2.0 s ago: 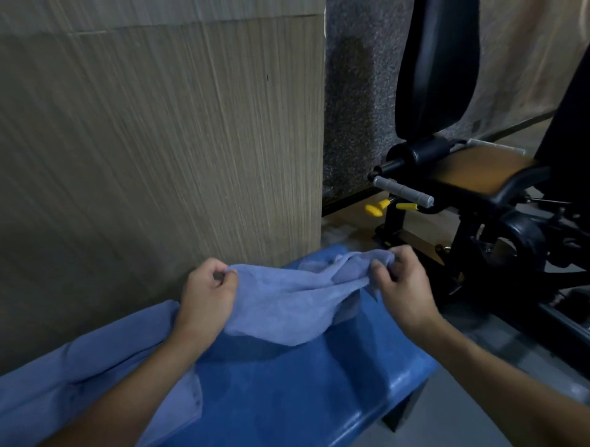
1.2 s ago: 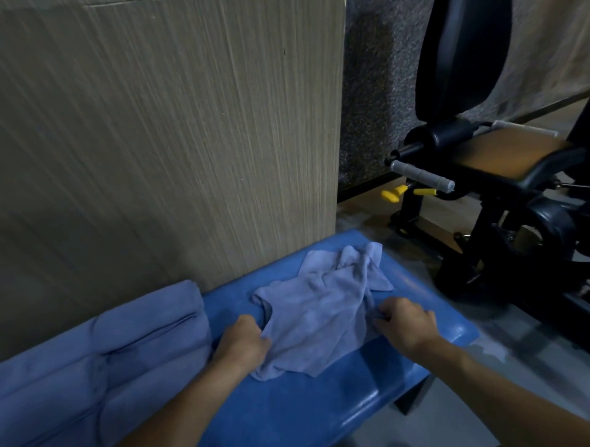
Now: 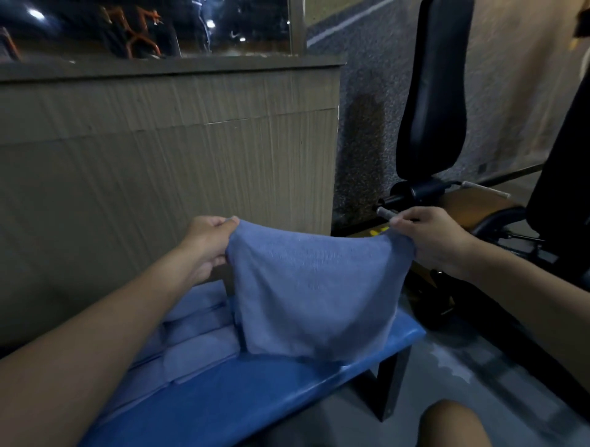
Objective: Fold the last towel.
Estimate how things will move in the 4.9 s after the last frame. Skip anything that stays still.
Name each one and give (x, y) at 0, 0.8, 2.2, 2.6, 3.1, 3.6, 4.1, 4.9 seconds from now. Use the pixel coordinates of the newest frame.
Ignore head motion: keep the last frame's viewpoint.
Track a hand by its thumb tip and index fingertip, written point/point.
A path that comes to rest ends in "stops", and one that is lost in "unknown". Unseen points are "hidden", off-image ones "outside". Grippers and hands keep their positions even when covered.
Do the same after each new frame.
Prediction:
light blue towel: (318, 292) (318, 284) (327, 309) (323, 339) (319, 348) (324, 347) stops
left hand: (238, 218)/(244, 226) (230, 220)/(236, 216) (269, 316)/(273, 329) (296, 320)/(299, 314) (304, 325)/(307, 313) (293, 305)/(290, 290) (282, 313)/(279, 311) (280, 314)/(280, 315)
right hand: (386, 221)/(388, 228) (400, 229)/(396, 232) (394, 322)/(393, 324) (371, 327)/(364, 324) (357, 326)/(357, 321) (367, 299)/(366, 295) (369, 303)/(367, 306) (368, 299)/(370, 306)

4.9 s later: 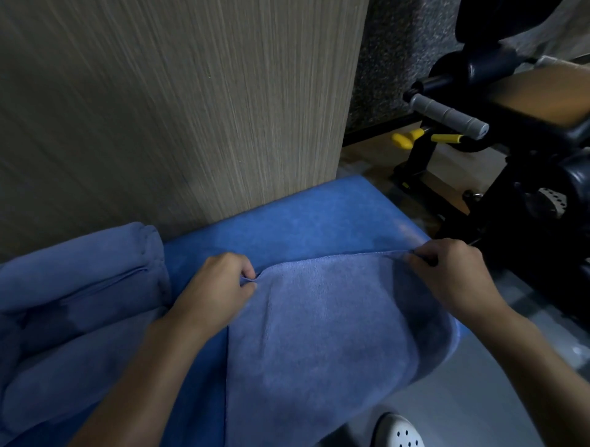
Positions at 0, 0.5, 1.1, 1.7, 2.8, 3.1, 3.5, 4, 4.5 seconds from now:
light blue towel: (332, 341) (337, 335) (357, 396) hidden hidden hidden hidden hidden hidden
left hand: (252, 278)/(253, 281) (259, 269)/(252, 271) (214, 279)/(182, 278) unknown
right hand: (409, 254)/(411, 265) (426, 243)/(425, 245) (558, 273)/(565, 273) unknown

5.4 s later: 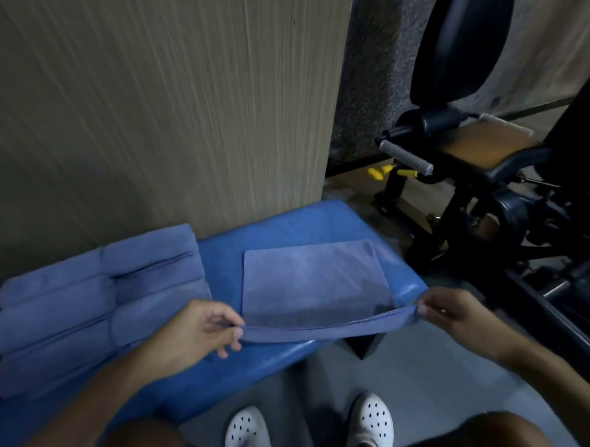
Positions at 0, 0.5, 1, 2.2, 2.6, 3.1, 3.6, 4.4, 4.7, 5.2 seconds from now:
light blue towel: (318, 293) (321, 282) (314, 278) (314, 276) (314, 276) (314, 276) (310, 286) (301, 315) (305, 316) (306, 317)
left hand: (237, 333)/(238, 331) (247, 258)/(249, 262) (247, 249)/(247, 256) (253, 273)/(247, 255) (300, 283)/(301, 258) (305, 279)/(308, 253) (286, 292)/(285, 266) (310, 303)/(307, 269) (285, 266)/(272, 257) (280, 254)/(274, 260)
right hand: (418, 311)/(416, 314) (392, 244)/(393, 250) (367, 235)/(368, 240) (378, 275)/(382, 256) (332, 270)/(333, 252) (334, 269)/(335, 252) (340, 265)/(348, 266) (323, 272)/(325, 261) (323, 257)/(326, 236) (323, 257)/(331, 258)

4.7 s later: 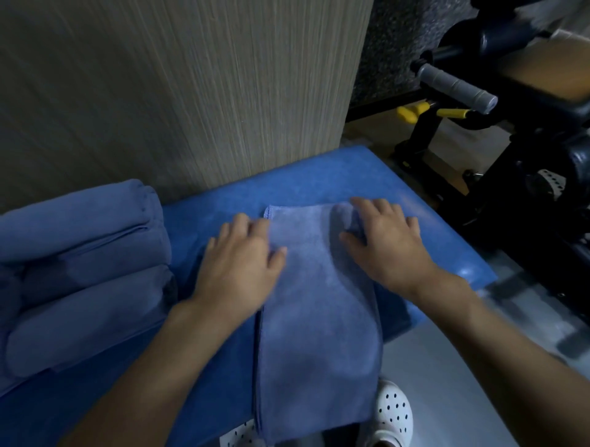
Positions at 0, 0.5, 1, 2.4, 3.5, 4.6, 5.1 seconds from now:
light blue towel: (318, 318) (323, 320) (323, 314) (324, 311) (327, 285) (324, 265) (330, 287)
left hand: (288, 245)/(270, 229) (281, 225)/(272, 233) (270, 216)/(268, 210) (297, 265)/(286, 258) (299, 261)/(292, 237) (303, 279)/(298, 239) (312, 292)/(306, 261)
right hand: (345, 231)/(350, 199) (343, 229)/(357, 232) (347, 216)/(352, 215) (360, 256)/(366, 256) (345, 265)/(351, 237) (353, 269)/(351, 231) (351, 289)/(343, 249)

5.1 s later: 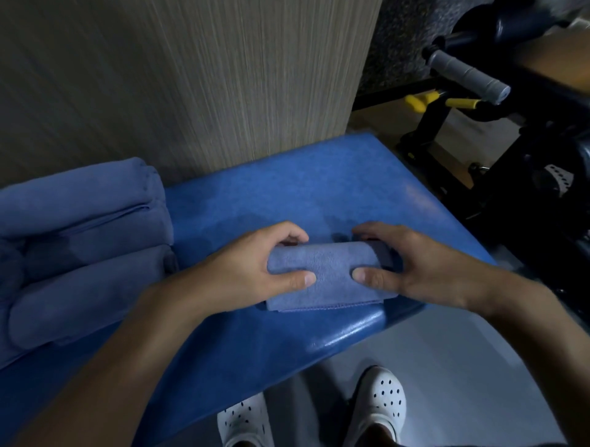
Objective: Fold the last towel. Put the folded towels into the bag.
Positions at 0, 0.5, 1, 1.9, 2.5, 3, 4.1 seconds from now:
light blue towel: (330, 275) (316, 263) (115, 232) (56, 250) (32, 256) stops
left hand: (314, 277)/(309, 246) (298, 270)/(286, 235) (64, 248)/(12, 206) outside/(4, 228) outside outside outside
right hand: (353, 275)/(346, 236) (339, 270)/(352, 235) (148, 210)/(192, 204) (92, 257)/(115, 201) outside outside outside

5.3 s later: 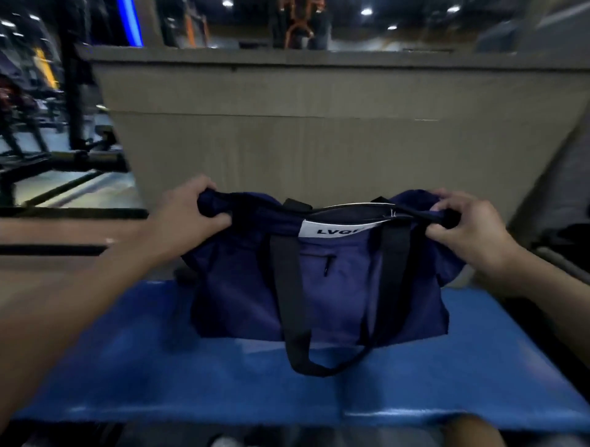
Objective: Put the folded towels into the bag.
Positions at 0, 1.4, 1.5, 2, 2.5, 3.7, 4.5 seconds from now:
light blue towel: (329, 301) (329, 301) (329, 301) (329, 301) (329, 301) (265, 303) (262, 279)
navy duffel bag: (324, 272) (460, 344) (457, 343) (414, 339) (373, 335) (342, 317) (342, 317)
left hand: (229, 215)/(221, 202) (416, 314)/(394, 293) (409, 315)/(389, 294) (366, 314)/(349, 295) (324, 311)/(310, 292) (242, 303)/(237, 292) (228, 266)/(213, 254)
right hand: (426, 228)/(425, 220) (511, 355)/(523, 327) (510, 350)/(518, 325) (465, 349)/(478, 320) (424, 339)/(440, 315) (248, 296)/(252, 284) (246, 277)/(251, 265)

